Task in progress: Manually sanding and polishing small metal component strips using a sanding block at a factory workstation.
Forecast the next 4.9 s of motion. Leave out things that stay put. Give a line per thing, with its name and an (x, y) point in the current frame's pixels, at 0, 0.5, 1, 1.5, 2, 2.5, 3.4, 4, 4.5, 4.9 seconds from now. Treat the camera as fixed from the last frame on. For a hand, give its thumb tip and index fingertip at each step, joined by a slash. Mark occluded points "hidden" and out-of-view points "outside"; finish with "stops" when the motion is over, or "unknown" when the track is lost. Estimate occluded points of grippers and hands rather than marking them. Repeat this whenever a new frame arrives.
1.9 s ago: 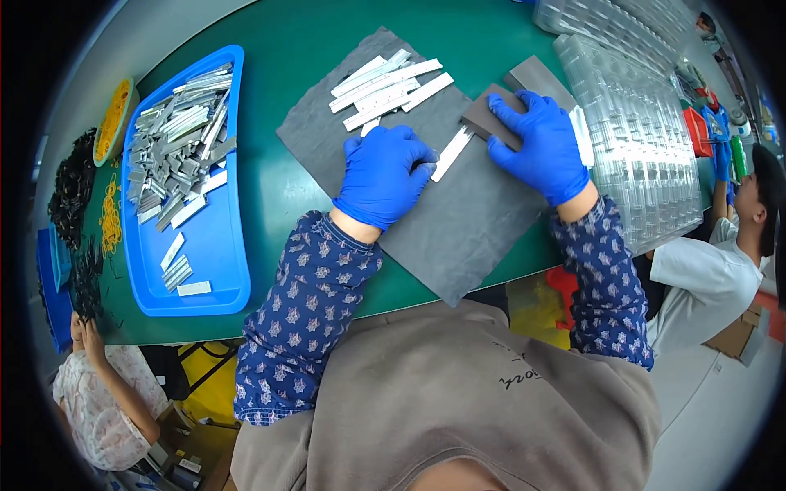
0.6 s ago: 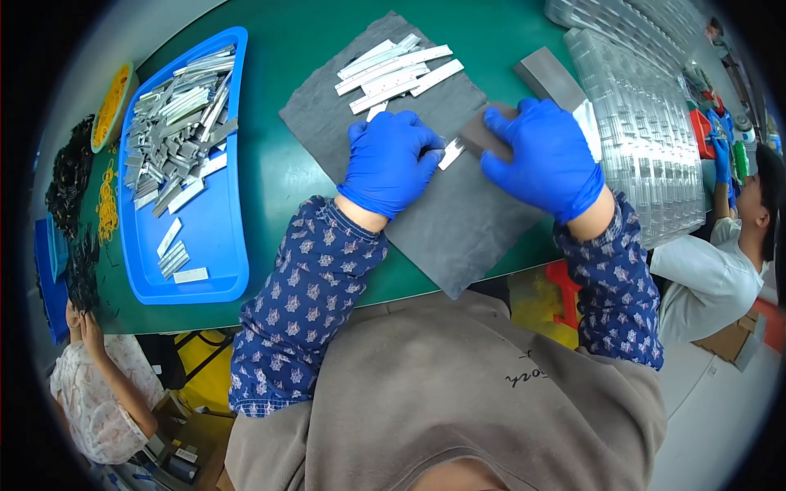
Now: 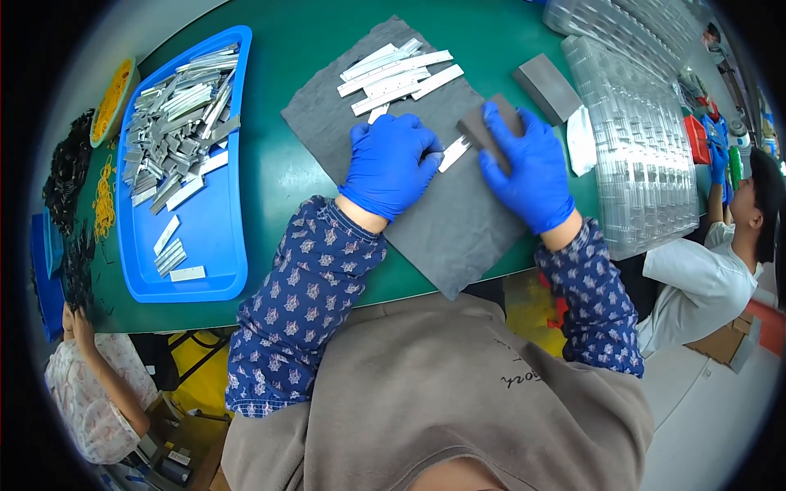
dark gray sanding block: (491, 130) (514, 108) (481, 141) (501, 140) (436, 204) (492, 204) (487, 138) (537, 128) (494, 154) (477, 162)
silver metal strip: (458, 150) (460, 150) (456, 152) (452, 149) (452, 149) (446, 156) (448, 155) (451, 152) (447, 157) (442, 164)
left hand: (436, 159)/(431, 160) (434, 163)/(426, 159) (427, 170)/(426, 160) (419, 125)/(413, 121) (442, 118)/(431, 110) (442, 140)/(461, 132) (431, 180)/(417, 165) (417, 175)/(415, 168) (417, 168)/(421, 163) (423, 162)/(419, 157)
right hand: (482, 158)/(484, 107) (507, 129)/(515, 85) (476, 167)/(481, 115) (493, 171)/(502, 117) (443, 232)/(428, 180) (494, 237)/(487, 184) (477, 171)/(477, 123) (532, 146)/(543, 105) (498, 176)/(499, 127) (475, 186)/(478, 137)

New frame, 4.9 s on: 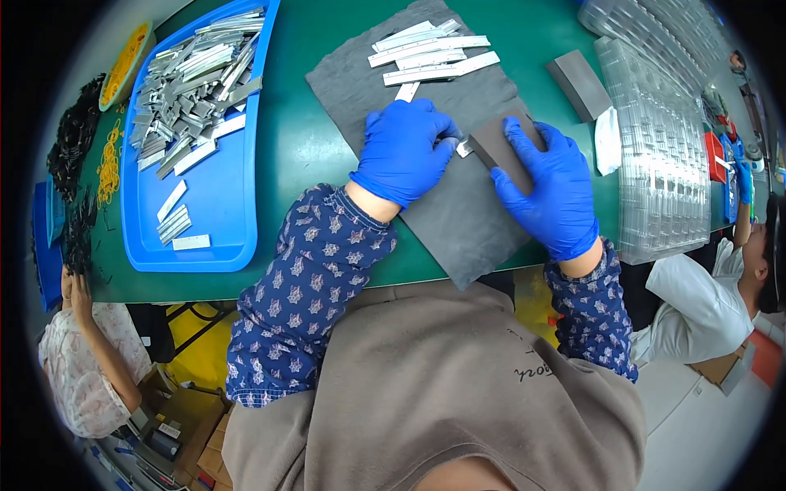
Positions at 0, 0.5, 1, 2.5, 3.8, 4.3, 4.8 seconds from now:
dark gray sanding block: (506, 147) (495, 140) (522, 115) (536, 116) (516, 135) (508, 142) (479, 161)
silver metal strip: (468, 146) (462, 149) (478, 135) (478, 142) (477, 148) (467, 153) (493, 124)
left hand: (449, 142)/(445, 136) (450, 147)/(449, 143) (452, 148)/(449, 144) (472, 137)/(459, 131) (484, 101)/(471, 94) (491, 104)/(465, 83) (492, 108)/(467, 84)
right hand: (502, 172)/(509, 122) (500, 162)/(499, 113) (516, 138)/(519, 94) (536, 138)/(538, 90) (515, 164)/(516, 114) (505, 168)/(510, 119) (479, 185)/(487, 134)

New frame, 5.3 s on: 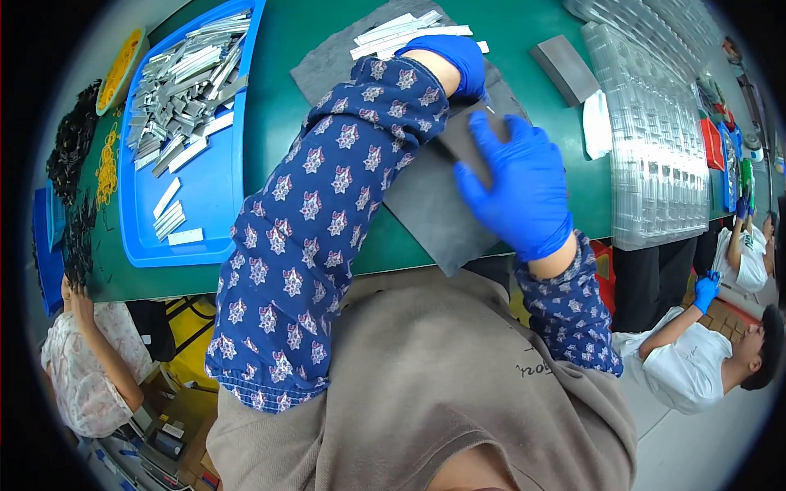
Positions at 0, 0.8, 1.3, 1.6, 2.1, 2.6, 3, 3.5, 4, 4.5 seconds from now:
dark gray sanding block: (472, 142) (524, 165) (531, 157) (534, 146) (464, 137) (534, 114) (495, 133) (484, 138) (489, 126) (522, 106)
silver metal strip: (474, 117) (462, 124) (467, 131) (469, 139) (467, 138) (465, 137) (453, 143) (442, 146) (451, 145) (463, 125)
left hand: (479, 98)/(454, 75) (474, 95)/(451, 83) (444, 147)/(433, 135) (436, 155)/(429, 144) (435, 154)/(424, 152) (434, 155)/(424, 152) (434, 153)/(422, 147) (439, 156)/(426, 153) (436, 152)/(426, 144) (439, 149)/(440, 136)
right hand: (460, 170)/(470, 116) (526, 190)/(528, 140) (527, 178)/(539, 131) (532, 165)/(545, 122) (461, 158)/(480, 103) (522, 128)/(550, 94) (487, 161)/(503, 109) (488, 173)/(485, 120) (496, 156)/(477, 108) (520, 131)/(527, 85)

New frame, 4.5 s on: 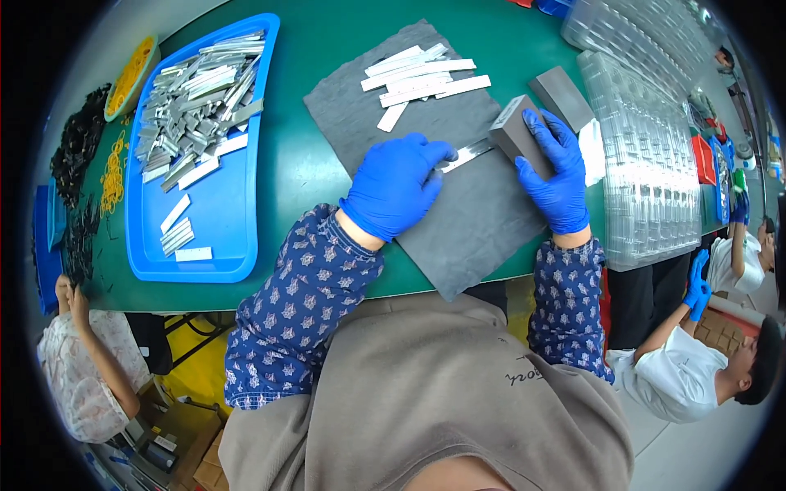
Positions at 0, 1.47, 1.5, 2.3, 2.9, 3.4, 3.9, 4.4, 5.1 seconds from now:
dark gray sanding block: (522, 137) (493, 125) (497, 124) (469, 148) (530, 114) (536, 112) (535, 114) (492, 123) (512, 108)
silver metal strip: (467, 155) (457, 152) (460, 152) (443, 159) (463, 151) (453, 172) (460, 151) (454, 156) (441, 106)
left hand: (445, 178)/(446, 165) (433, 168)/(423, 168) (435, 167)/(424, 167) (433, 165)/(425, 163) (431, 163)/(433, 147) (458, 146)/(474, 140) (441, 171)/(425, 166) (444, 174)/(429, 172) (433, 137)/(415, 127)
right hand: (520, 161)/(528, 117) (483, 143)/(497, 99) (482, 144)/(496, 99) (466, 167)/(478, 119) (520, 123)/(544, 92) (526, 123)/(553, 92) (521, 126)/(549, 91) (476, 151)/(485, 103) (506, 124)/(525, 85)

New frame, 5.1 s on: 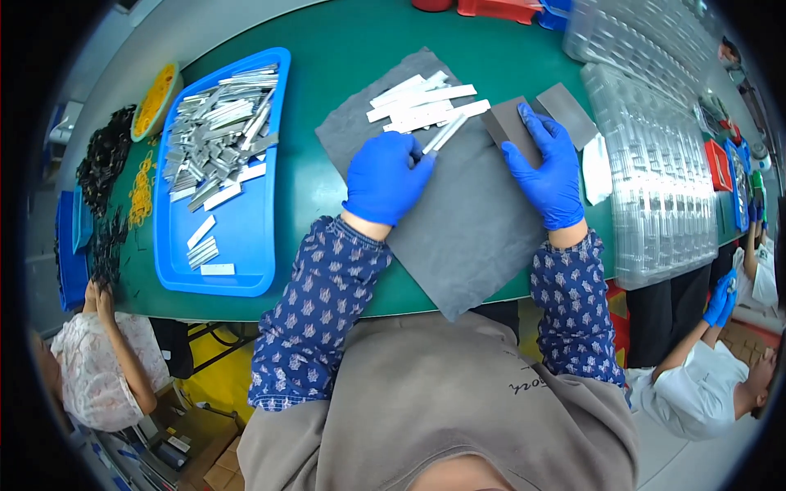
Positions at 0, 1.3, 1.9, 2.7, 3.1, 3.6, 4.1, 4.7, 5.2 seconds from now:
dark gray sanding block: (513, 131) (519, 129) (509, 134) (463, 171) (508, 136) (504, 140) (525, 136) (511, 144) (502, 158)
silver metal strip: (201, 231) (314, 187) (468, 197) (464, 179) (463, 170) (459, 173) (462, 173) (466, 179) (462, 183)
left hand: (437, 164)/(420, 155) (326, 194)/(318, 182) (442, 207)/(432, 203) (449, 197)/(436, 196) (447, 197)/(435, 198) (446, 197)/(434, 197) (444, 198)/(435, 194) (450, 207)/(440, 194) (452, 207)/(439, 197)
right hand: (508, 148)/(525, 107) (515, 145)/(526, 108) (505, 152)/(520, 110) (471, 181)/(474, 131) (497, 159)/(513, 116) (497, 165)/(508, 118) (517, 152)/(532, 114) (509, 161)/(520, 116) (493, 187)/(493, 141)

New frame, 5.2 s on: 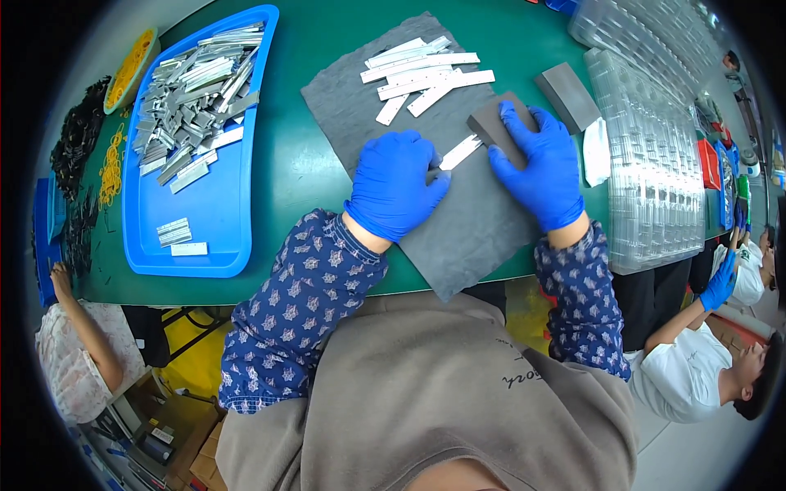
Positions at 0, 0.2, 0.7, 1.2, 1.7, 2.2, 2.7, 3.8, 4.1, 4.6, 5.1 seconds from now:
dark gray sanding block: (501, 129) (476, 147) (517, 116) (514, 119) (478, 143) (500, 144) (478, 156) (502, 133) (497, 134) (523, 120) (523, 120)
silver metal strip: (461, 152) (448, 161) (466, 148) (465, 149) (448, 163) (456, 156) (441, 165) (462, 153) (460, 153) (469, 148) (468, 148)
right hand: (489, 159)/(493, 111) (475, 171)/(479, 122) (507, 135)/(517, 91) (505, 140)/(514, 95) (483, 164)/(485, 114) (495, 170)/(496, 124) (483, 177)/(479, 128) (500, 152)/(498, 116) (497, 154)/(493, 117) (528, 136)/(528, 100) (514, 147)/(514, 107)

